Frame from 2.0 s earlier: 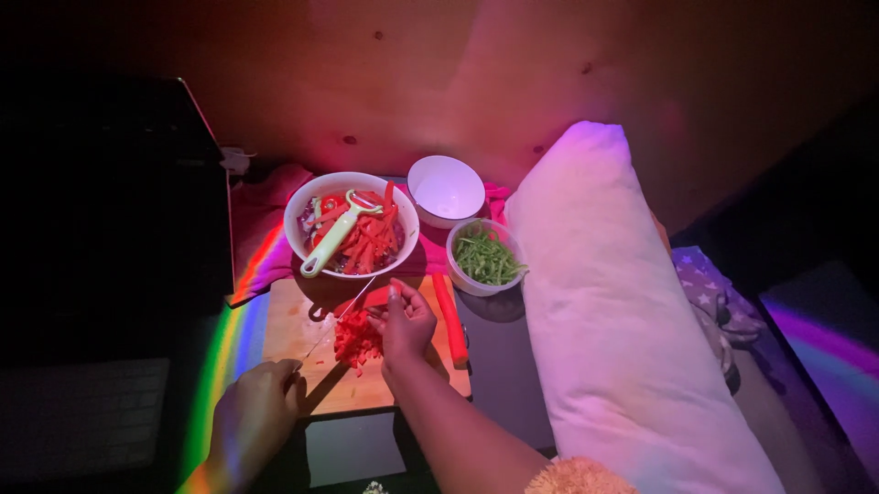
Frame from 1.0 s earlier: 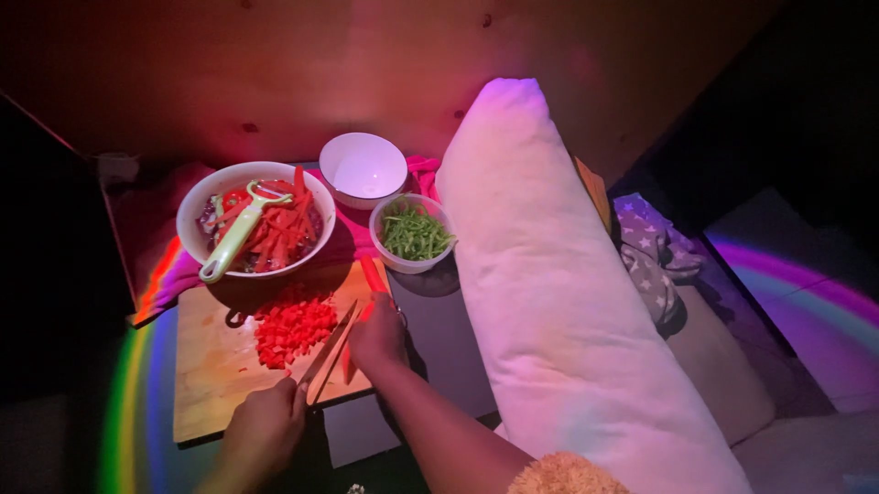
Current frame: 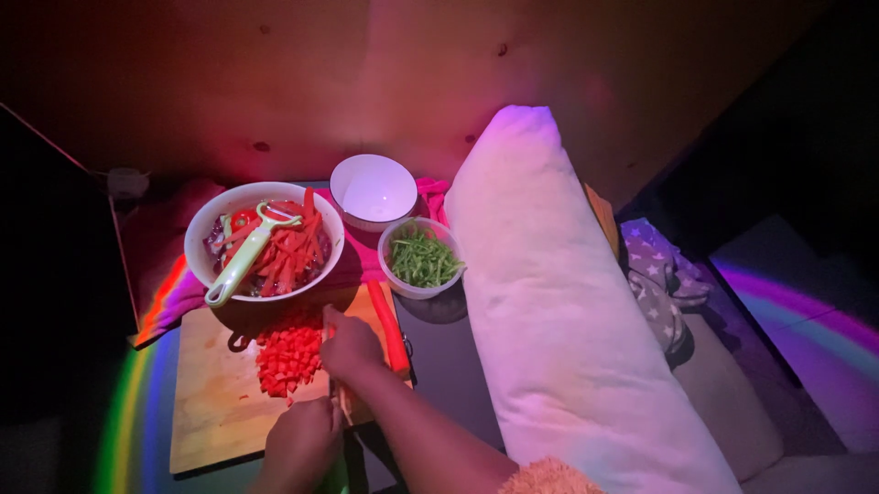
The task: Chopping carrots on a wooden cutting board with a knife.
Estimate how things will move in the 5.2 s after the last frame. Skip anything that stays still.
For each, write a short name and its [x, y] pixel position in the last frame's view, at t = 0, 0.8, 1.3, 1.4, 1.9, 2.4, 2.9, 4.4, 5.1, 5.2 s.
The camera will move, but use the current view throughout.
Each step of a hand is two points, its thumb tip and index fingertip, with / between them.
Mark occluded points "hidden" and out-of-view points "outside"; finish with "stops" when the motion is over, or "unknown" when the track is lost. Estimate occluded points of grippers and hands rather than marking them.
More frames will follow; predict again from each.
kitchen knife: [334, 384] [323, 360] [299, 358] [299, 357] [334, 377] [309, 376] [348, 378] [305, 363] [273, 400] [278, 396]
thin carrot slice: [328, 346] hidden hidden hidden [338, 355] hidden hidden [338, 358] [334, 326] [342, 332]
left hand: [339, 399]/[331, 420] [349, 381]/[360, 389] [337, 381]/[350, 389] [334, 387]/[347, 396] [342, 410]/[333, 422] [320, 399]/[313, 414] [350, 405]/[342, 422] [300, 380]/[288, 409] [253, 423]/[241, 463] [264, 422]/[256, 461]
right hand: [334, 342]/[329, 306] [312, 328]/[314, 314] [301, 348]/[284, 335] [298, 343]/[286, 326] [333, 339]/[337, 335] [313, 365]/[300, 333] [356, 334]/[354, 350] [342, 306]/[332, 356] [344, 273]/[312, 307] [356, 286]/[331, 304]

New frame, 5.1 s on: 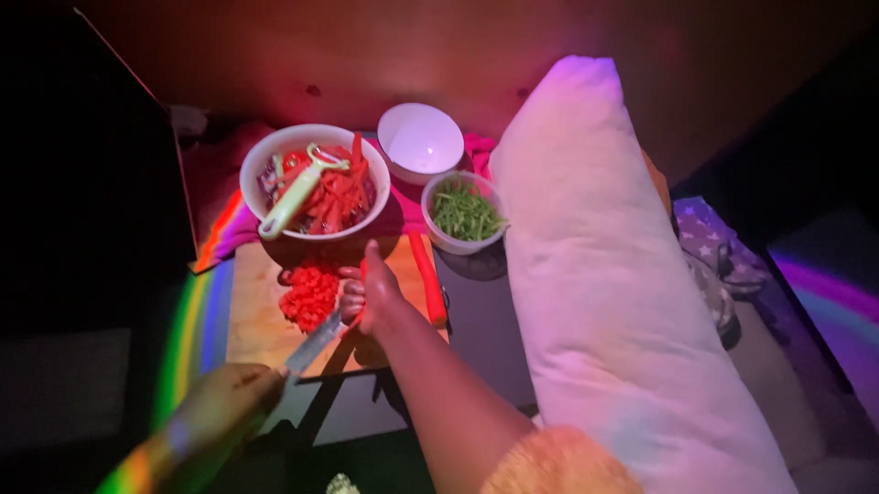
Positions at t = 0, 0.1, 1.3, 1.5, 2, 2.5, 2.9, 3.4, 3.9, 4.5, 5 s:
kitchen knife: [305, 354] [310, 351] [330, 340] [333, 340] [341, 335] [349, 330] [349, 342] [347, 357] [327, 340] stops
thin carrot slice: [363, 292] [370, 298] [364, 314] [360, 320] [364, 313] [362, 314] [359, 311] [362, 301] [368, 298] [359, 312] [354, 322]
left hand: [285, 374]/[273, 409] [296, 373]/[288, 408] [318, 374]/[304, 372] [320, 375]/[308, 372] [330, 376]/[317, 375] [336, 369]/[330, 364] [336, 372]/[331, 385] [321, 420]/[317, 420] [322, 381]/[310, 384] [314, 377]/[302, 379] [316, 373]/[303, 378]
right hand: [375, 242]/[343, 272] [386, 255]/[361, 271] [374, 318]/[383, 283] [359, 322]/[369, 297] [364, 317]/[374, 300] [364, 321]/[370, 303] [363, 328]/[372, 290] [368, 314]/[374, 290] [352, 302]/[380, 296] [365, 319]/[363, 309] [352, 330]/[356, 317]

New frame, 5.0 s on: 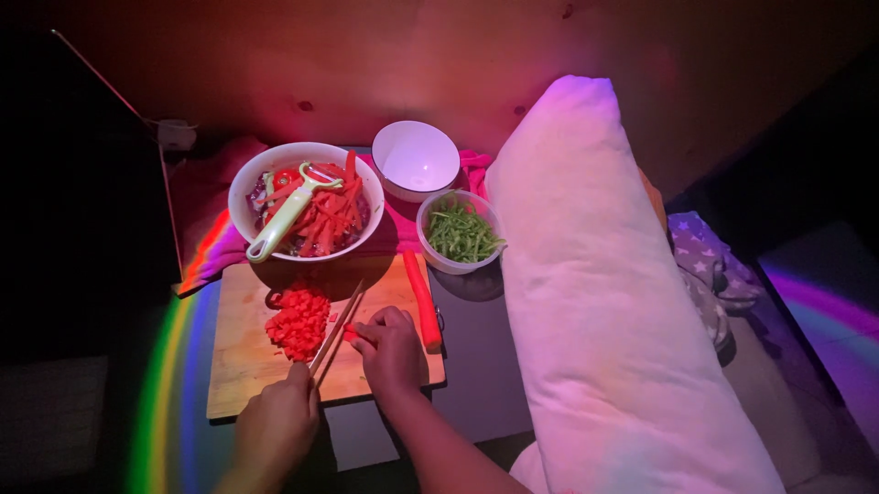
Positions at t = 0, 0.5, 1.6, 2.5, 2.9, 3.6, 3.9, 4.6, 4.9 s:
kitchen knife: [327, 343] [329, 343] [328, 364] [337, 353] [313, 355] [314, 337] [316, 337] [322, 338] [314, 350]
thin carrot slice: [353, 332] [349, 334] [351, 332] [361, 328] [352, 327] [334, 325] [334, 323] hidden hidden
left hand: [313, 384]/[299, 389] [314, 386]/[303, 391] [309, 413]/[300, 406] [317, 404]/[309, 396] [293, 397]/[286, 396] [298, 380]/[286, 384] [300, 378]/[289, 385] [305, 385]/[292, 383] [290, 397]/[282, 391]
right hand: [351, 340]/[356, 326] [347, 337]/[354, 327] [356, 339]/[362, 334] [366, 334]/[366, 334] [356, 336]/[358, 330] [334, 324]/[340, 316] [332, 329]/[338, 329] [342, 327]/[346, 320] [343, 322]/[348, 318]

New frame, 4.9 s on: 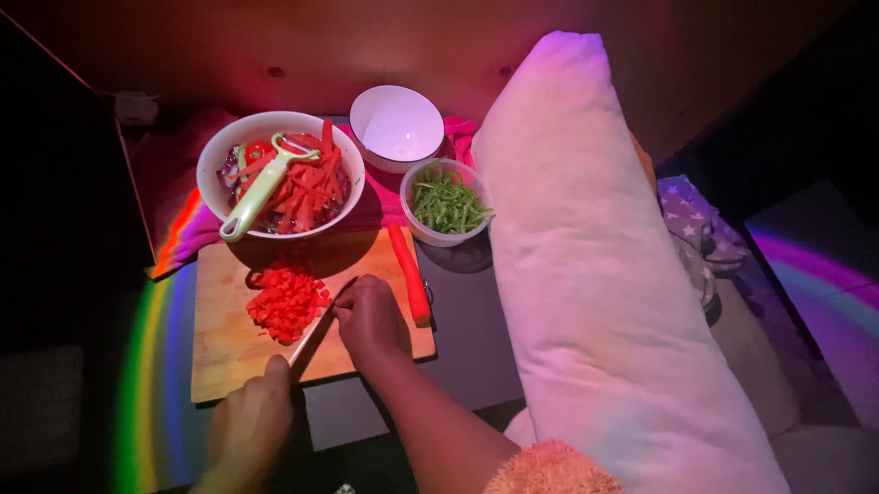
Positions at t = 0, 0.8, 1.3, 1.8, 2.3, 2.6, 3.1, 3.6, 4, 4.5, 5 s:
kitchen knife: [306, 339] [310, 334] [312, 339] [318, 328] [310, 331] [301, 345] [301, 333] [303, 325] [293, 329] [288, 338] [295, 338]
thin carrot slice: hidden [349, 308] [352, 313] [343, 307] [329, 320] [329, 318] [329, 316] [329, 307] [329, 300] [332, 302] [335, 305]
left hand: [284, 387]/[276, 382] [276, 378]/[272, 374] [286, 388]/[278, 382] [298, 376]/[286, 377] [297, 383]/[279, 383] [277, 396]/[264, 396] [280, 392]/[265, 392] [283, 383]/[269, 381] [272, 385]/[258, 381] [265, 394]/[252, 389] [272, 393]/[257, 393]
right hand: [335, 309]/[339, 305] [346, 311]/[361, 311] [350, 315]/[360, 311] [348, 312]/[352, 309] [331, 319]/[336, 313] [332, 322]/[333, 323] [331, 320]/[333, 312] [331, 316]/[332, 312] [331, 302]/[333, 295] [333, 306]/[329, 302] [334, 305]/[344, 305]

